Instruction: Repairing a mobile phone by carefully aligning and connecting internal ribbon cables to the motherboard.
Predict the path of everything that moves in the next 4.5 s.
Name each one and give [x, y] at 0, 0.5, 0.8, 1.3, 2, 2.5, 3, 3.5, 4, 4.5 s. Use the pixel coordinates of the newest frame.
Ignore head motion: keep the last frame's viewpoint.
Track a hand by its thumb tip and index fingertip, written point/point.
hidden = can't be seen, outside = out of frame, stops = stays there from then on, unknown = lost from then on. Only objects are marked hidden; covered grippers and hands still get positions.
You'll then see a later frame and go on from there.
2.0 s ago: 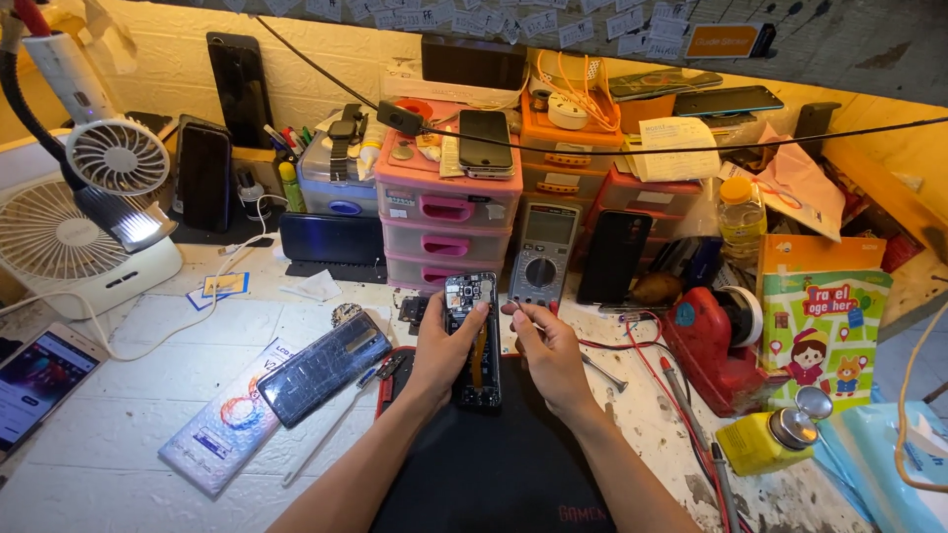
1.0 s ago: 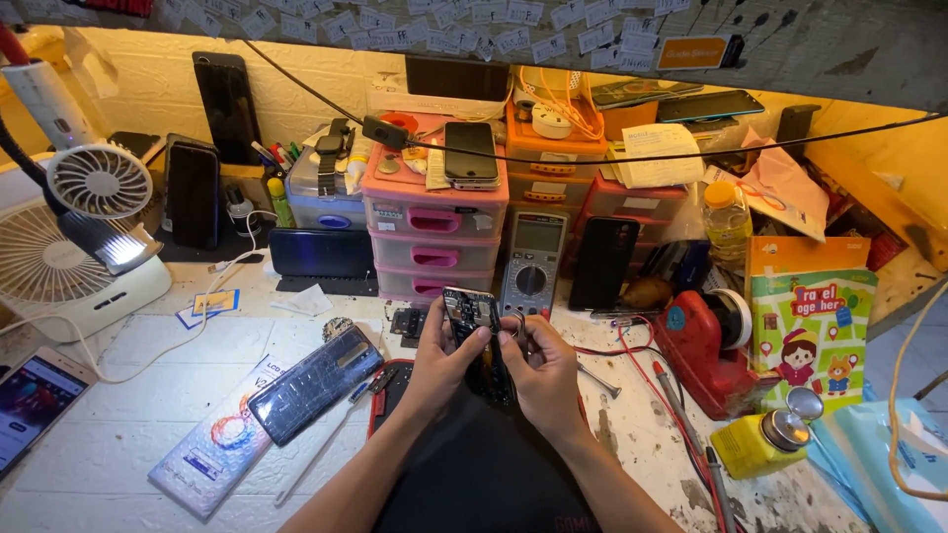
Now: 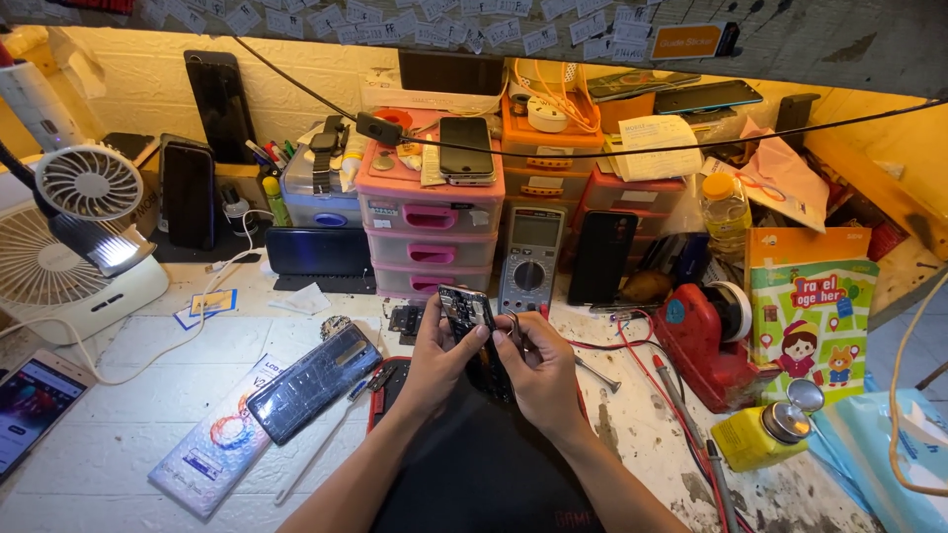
left hand: [480, 330]/[461, 291] [483, 329]/[461, 296] [487, 329]/[463, 301] [490, 331]/[464, 300] [491, 333]/[464, 311] stops

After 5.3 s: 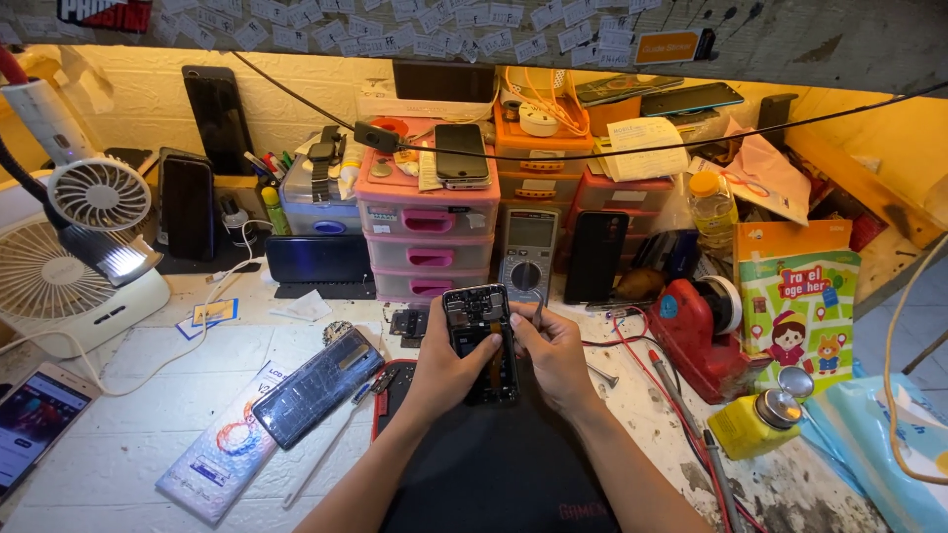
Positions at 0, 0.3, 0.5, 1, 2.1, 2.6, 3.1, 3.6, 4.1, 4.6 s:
opened phone with exposed motherboard: [483, 343] [482, 356] [482, 358] [483, 362] [483, 363] [485, 364] [479, 356] stops
left hand: [499, 337]/[469, 301] [502, 348]/[470, 297] [510, 347]/[466, 293] [517, 357]/[465, 299] [513, 356]/[462, 302] [518, 359]/[468, 303] [498, 345]/[459, 293] stops
right hand: [514, 317]/[504, 302] [509, 317]/[500, 305] [511, 321]/[505, 320] [519, 318]/[513, 336] [515, 322]/[512, 342] [521, 317]/[520, 345] [508, 325]/[494, 320] [502, 328]/[493, 315] [502, 323]/[492, 319] [506, 327]/[496, 323]

